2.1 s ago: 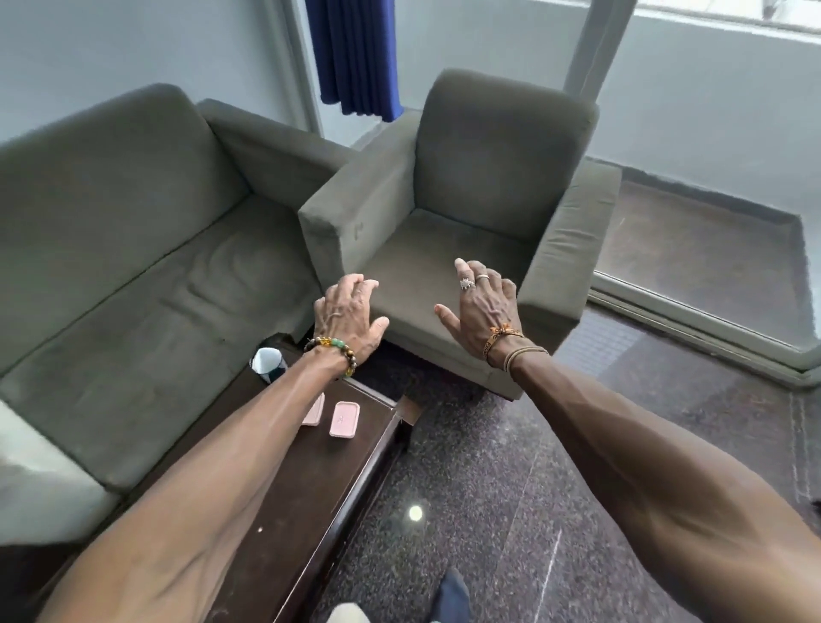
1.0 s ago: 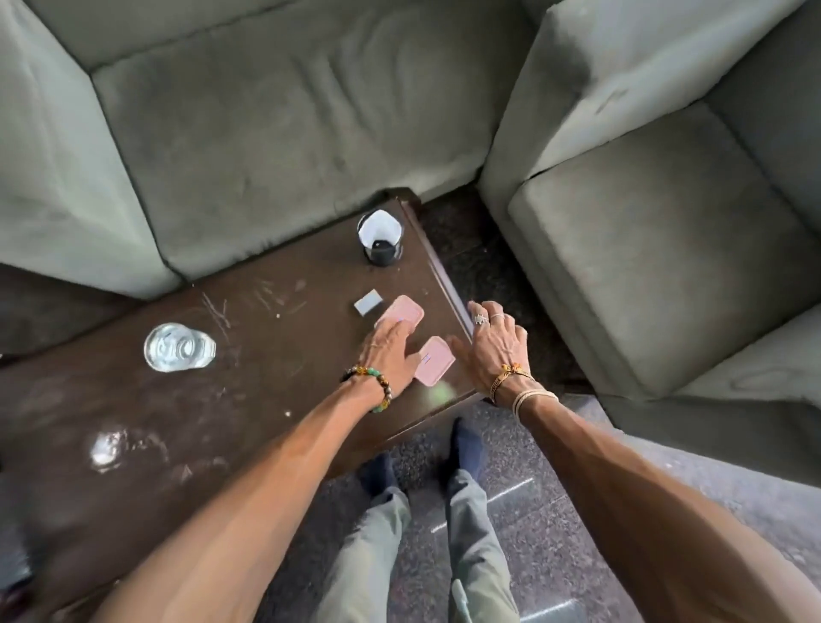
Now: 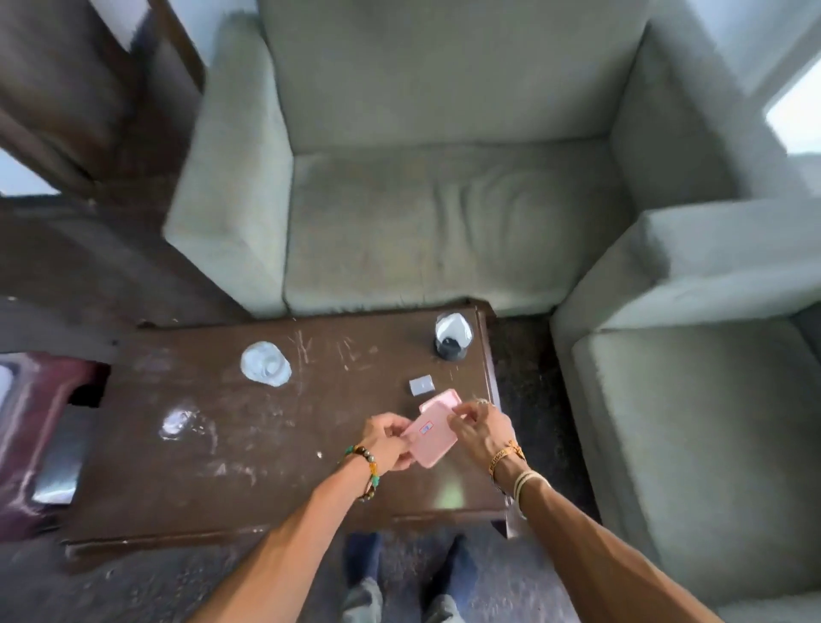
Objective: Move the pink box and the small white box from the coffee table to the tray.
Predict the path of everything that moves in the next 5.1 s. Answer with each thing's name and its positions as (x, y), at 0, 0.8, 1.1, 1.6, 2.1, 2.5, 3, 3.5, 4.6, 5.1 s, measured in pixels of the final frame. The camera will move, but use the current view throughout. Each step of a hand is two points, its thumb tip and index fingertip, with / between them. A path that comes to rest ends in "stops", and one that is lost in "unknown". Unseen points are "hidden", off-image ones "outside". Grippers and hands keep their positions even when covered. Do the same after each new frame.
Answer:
pink box lid: (430, 435) outside outside outside outside outside outside outside outside outside
left hand: (410, 444)/(412, 432) outside outside outside outside outside outside outside outside outside
right hand: (451, 420)/(450, 420) outside/(1, 465) outside outside outside outside outside outside outside outside

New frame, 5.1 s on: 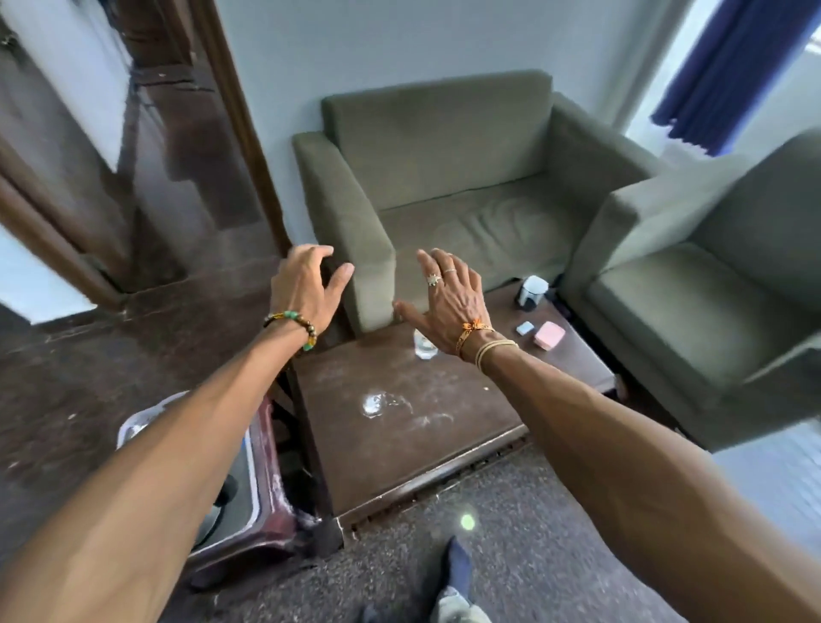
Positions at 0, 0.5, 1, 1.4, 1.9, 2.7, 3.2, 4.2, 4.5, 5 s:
pink box base: (549, 335) (549, 335) (549, 335) (549, 335) (549, 335) (549, 335) (550, 339) (623, 176) (619, 162) (562, 200)
left hand: (346, 267)/(329, 255) (551, 281)/(537, 264) (664, 298)/(656, 280) (648, 301)/(645, 287) (623, 281)/(619, 273) (549, 326)/(544, 321) (539, 341)/(538, 338) (606, 182)/(600, 182) (601, 169)/(593, 166) (552, 205)/(539, 204)
right hand: (399, 300)/(426, 251) (608, 305)/(646, 273) (723, 314)/(762, 295) (702, 317)/(729, 306) (664, 292)/(684, 286) (577, 324)/(582, 322) (561, 335)/(558, 335) (642, 164)/(632, 165) (643, 153)/(627, 149) (581, 193)/(561, 181)

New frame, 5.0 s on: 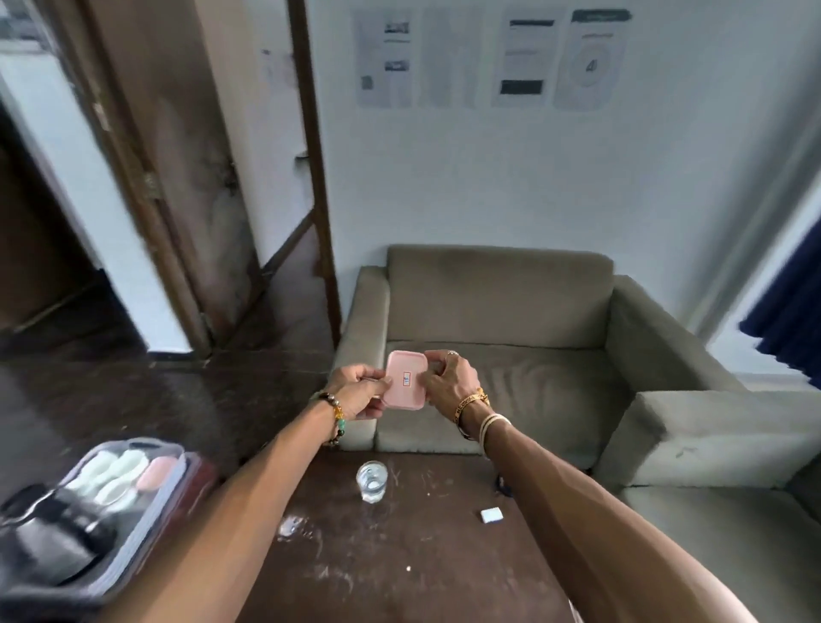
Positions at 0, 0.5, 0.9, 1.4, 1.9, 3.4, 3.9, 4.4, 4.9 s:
pink box base: (405, 380) (253, 440) (74, 562) outside outside outside (102, 433) (142, 463) (134, 461)
left hand: (393, 382)/(386, 378) (242, 453)/(232, 451) (56, 589)/(39, 591) outside outside outside (86, 450)/(90, 440) (127, 473)/(135, 472) (116, 468)/(113, 472)
right hand: (423, 379)/(417, 362) (272, 431)/(260, 416) (105, 543)/(92, 522) outside outside (24, 414)/(13, 409) (112, 435)/(115, 428) (143, 465)/(151, 458) (144, 463)/(160, 457)

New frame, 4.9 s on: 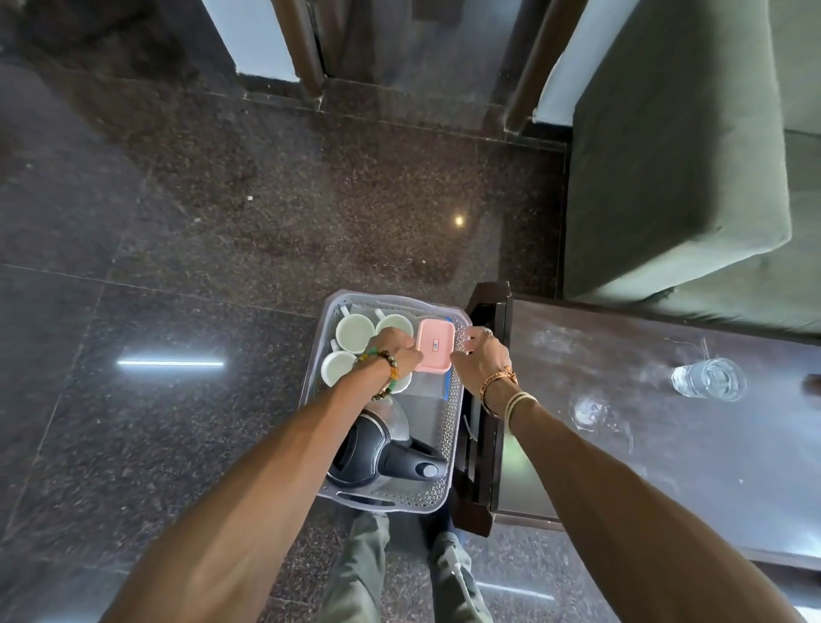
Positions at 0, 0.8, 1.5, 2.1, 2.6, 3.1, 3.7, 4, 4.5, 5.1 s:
left hand: (418, 357)/(413, 361) (659, 346)/(677, 297) outside outside outside outside outside outside outside outside
right hand: (460, 356)/(465, 338) (812, 370)/outside outside outside outside outside outside outside outside outside

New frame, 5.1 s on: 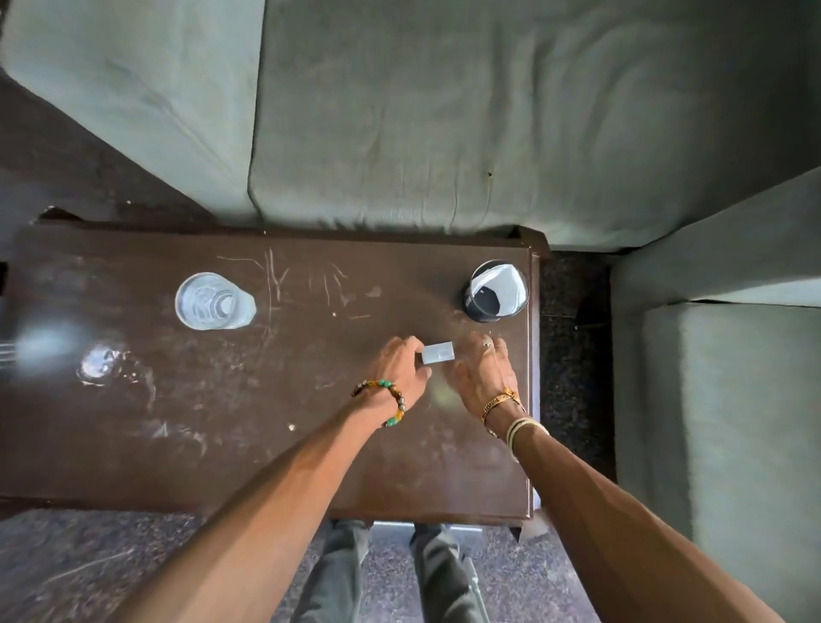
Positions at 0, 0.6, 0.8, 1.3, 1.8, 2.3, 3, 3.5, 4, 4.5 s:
small white box: (437, 353) (414, 357) (371, 334) outside outside outside outside outside outside outside
left hand: (426, 362)/(419, 345) (414, 372)/(406, 354) (359, 367)/(352, 335) outside outside outside unknown
right hand: (462, 363)/(466, 344) (434, 360)/(429, 349) (393, 339)/(385, 325) outside unknown

